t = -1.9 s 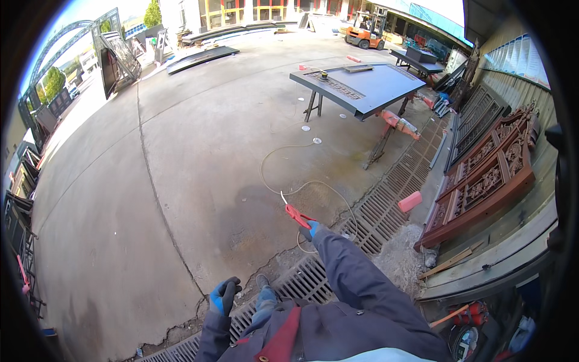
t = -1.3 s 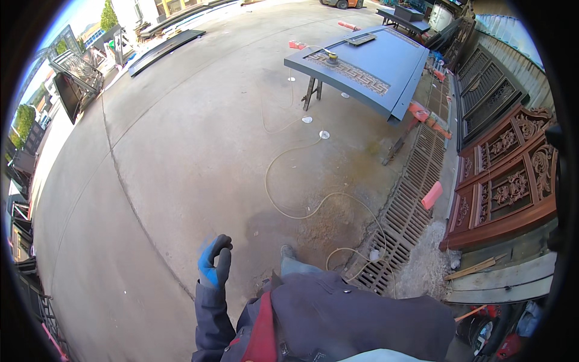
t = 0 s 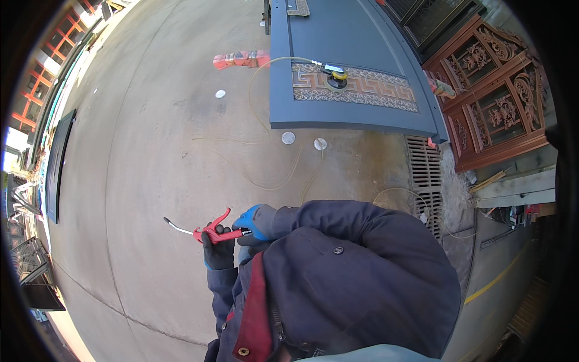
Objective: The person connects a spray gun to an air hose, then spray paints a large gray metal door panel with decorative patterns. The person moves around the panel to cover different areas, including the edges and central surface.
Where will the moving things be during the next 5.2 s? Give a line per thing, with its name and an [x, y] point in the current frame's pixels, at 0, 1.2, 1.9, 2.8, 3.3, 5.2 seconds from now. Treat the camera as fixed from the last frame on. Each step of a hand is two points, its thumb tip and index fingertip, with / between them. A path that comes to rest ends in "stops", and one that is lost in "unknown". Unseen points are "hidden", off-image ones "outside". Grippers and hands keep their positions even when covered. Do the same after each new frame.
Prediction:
red air blow gun: [209, 233] [178, 66] [169, 33] [176, 12] outside outside
yellow and silver pneumatic sander: [337, 78] [350, 91] [200, 30] [187, 6] outside outside
air hose with metal coupler: [317, 62] [317, 62] [205, 40] [193, 18] [208, 6] outside
left hand: [201, 236]/[213, 225] [182, 64]/[187, 65] [170, 33]/[178, 34] [179, 13]/[186, 13] outside outside
right hand: [243, 240]/[242, 229] [348, 81]/[341, 78] [197, 37]/[198, 44] [188, 14]/[188, 21] [204, 2]/[201, 7] outside

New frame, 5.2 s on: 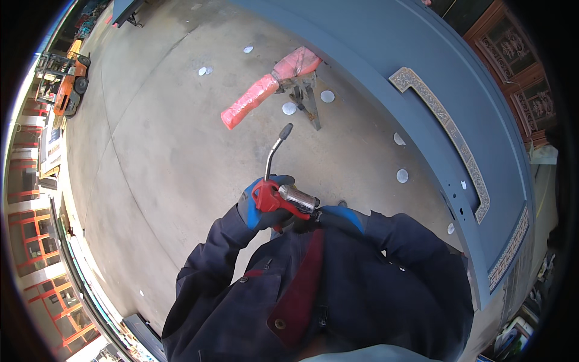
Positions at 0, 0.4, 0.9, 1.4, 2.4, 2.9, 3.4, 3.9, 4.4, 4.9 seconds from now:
red air blow gun: [268, 196] [224, 154] [244, 147] [268, 166] [273, 192] [275, 186] [267, 184] [249, 166] [243, 157] [240, 157]
yellow and silver pneumatic sander: [295, 199] [247, 159] [268, 165] [292, 187] [307, 206] [291, 208] [289, 205] [273, 186] [269, 174] [265, 173]
air hose with metal coupler: [322, 211] [282, 196] [279, 193] [280, 201] [323, 220] [316, 217] [314, 222] [277, 213] [263, 214] [264, 213]
left hand: [286, 210]/[287, 190] [242, 175]/[255, 155] [260, 171]/[270, 155] [279, 194]/[292, 164] [283, 220]/[295, 176] [278, 217]/[290, 186] [274, 216]/[289, 177] [254, 203]/[269, 159] [252, 190]/[264, 152] [248, 187]/[260, 155]
right hand: [321, 217]/[314, 217] [278, 198]/[278, 189] [284, 188]/[266, 193] [296, 211]/[279, 215] [325, 233]/[322, 222] [319, 230]/[314, 220] [314, 229]/[307, 217] [281, 217]/[277, 220] [261, 217]/[253, 213] [278, 218]/[267, 224]

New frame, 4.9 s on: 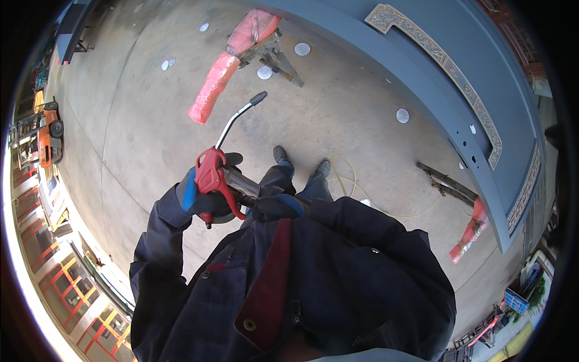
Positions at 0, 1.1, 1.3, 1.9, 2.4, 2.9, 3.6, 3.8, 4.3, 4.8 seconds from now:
red air blow gun: [210, 171] [237, 147] [254, 150] [251, 122] [224, 44] [193, 66] [197, 10] [190, 14] [198, 38] [204, 29]
yellow and silver pneumatic sander: [240, 185] [266, 168] [280, 183] [269, 149] [255, 53] outside stops
air hose with metal coupler: [262, 202] [330, 163] [338, 163] [301, 139] [301, 62] [328, 16] [239, 37] [229, 43] [249, 68] [267, 53]
left hand: [229, 203]/[232, 158] [246, 158]/[269, 138] [269, 169]/[274, 146] [256, 151]/[279, 127] [235, 59]/[248, 40] [207, 68]/[216, 60] [200, 4]/[227, 1] [195, 8]/[225, 2] [191, 30]/[211, 22] [193, 13]/[210, 9]
right hand: [275, 212]/[265, 221] [317, 166]/[310, 162] [322, 169]/[321, 155] [293, 144]/[285, 152] [286, 65]/[284, 70] [312, 18]/[313, 19] [244, 35]/[242, 37] [225, 43]/[225, 46] [237, 68]/[242, 70] [260, 58]/[262, 48]

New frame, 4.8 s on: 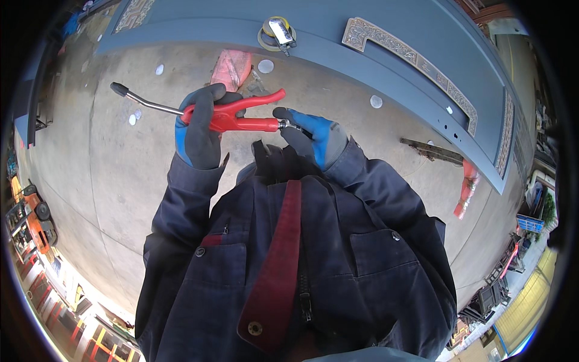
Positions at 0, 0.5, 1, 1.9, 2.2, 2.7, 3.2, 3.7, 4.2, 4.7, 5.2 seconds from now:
red air blow gun: [222, 117] [231, 130] [209, 138] [207, 149] [212, 140] [219, 107] [233, 146] [242, 167] [218, 164] [192, 125] [211, 108]
air hose with metal coupler: [289, 125] [308, 146] [297, 148] [299, 166] [291, 165] [295, 127] [323, 157] [328, 170] [294, 174] [279, 142] [290, 140]
left hand: [203, 101]/[216, 89] [208, 107]/[217, 90] [188, 122]/[196, 102] [180, 124]/[187, 107] [183, 109]/[194, 93] [194, 96]/[207, 80] [216, 122]/[245, 105] [212, 145]/[232, 139] [191, 147]/[211, 141] [137, 90]/[150, 65] [148, 73]/[190, 46]
right hand: [287, 135]/[279, 118] [300, 157]/[288, 132] [294, 161]/[287, 127] [286, 181]/[284, 164] [279, 178]/[277, 173] [290, 139]/[284, 118] [319, 167]/[307, 143] [322, 190]/[320, 172] [297, 188]/[290, 178] [272, 155]/[261, 130] [284, 157]/[268, 134]

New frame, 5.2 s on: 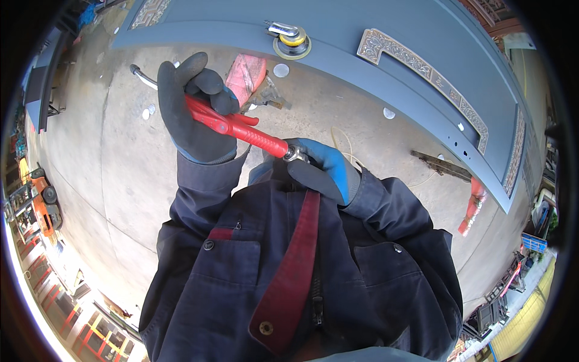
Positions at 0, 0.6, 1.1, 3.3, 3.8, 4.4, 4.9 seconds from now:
red air blow gun: [222, 122] [283, 98] [303, 146] [292, 189] [285, 175] [278, 170] [285, 176]
air hose with metal coupler: [298, 155] [352, 135] [351, 155] [337, 195] [321, 179] [323, 166] [328, 178]
left hand: [160, 85]/[202, 59] [274, 129]/[262, 99] [301, 159]/[306, 137] [273, 198]/[278, 175] [268, 182]/[276, 162] [277, 182]/[267, 163] [269, 186]/[271, 164]
right hand: [290, 172]/[277, 147] [333, 138]/[328, 131] [344, 167]/[336, 146] [327, 210]/[329, 196] [312, 193]/[315, 176] [324, 177]/[310, 143] [322, 194]/[315, 169]

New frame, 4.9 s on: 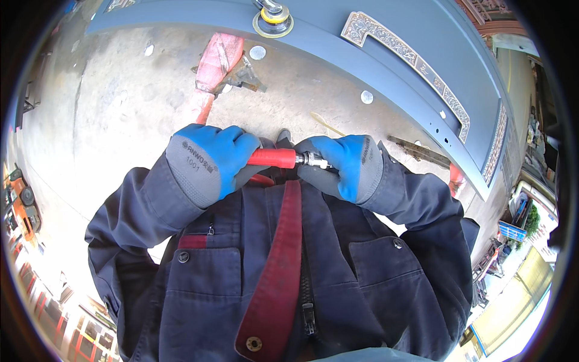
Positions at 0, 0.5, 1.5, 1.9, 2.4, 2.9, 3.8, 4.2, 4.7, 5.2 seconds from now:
red air blow gun: [264, 157] [274, 167] [251, 163] [250, 153] [257, 157] [267, 166] [248, 148] [255, 134] [310, 129] [364, 152]
air hose with metal coupler: [312, 160] [315, 170] [288, 156] [288, 146] [295, 153] [298, 163] [282, 142] [297, 144] [336, 141] [372, 164]
left hand: [247, 169]/[249, 145] [253, 172]/[251, 154] [234, 173]/[231, 157] [242, 168]/[237, 148] [244, 164]/[243, 146] [246, 173]/[245, 160] [241, 160]/[238, 141] [253, 145]/[258, 125] [281, 125]/[301, 109] [331, 122]/[368, 122]
right hand: [305, 177]/[298, 149] [310, 188]/[319, 164] [286, 174]/[274, 154] [287, 165]/[273, 129] [294, 165]/[289, 149] [294, 178]/[306, 158] [282, 156]/[272, 137] [306, 140]/[296, 158] [345, 156]/[333, 154] [378, 174]/[355, 154]

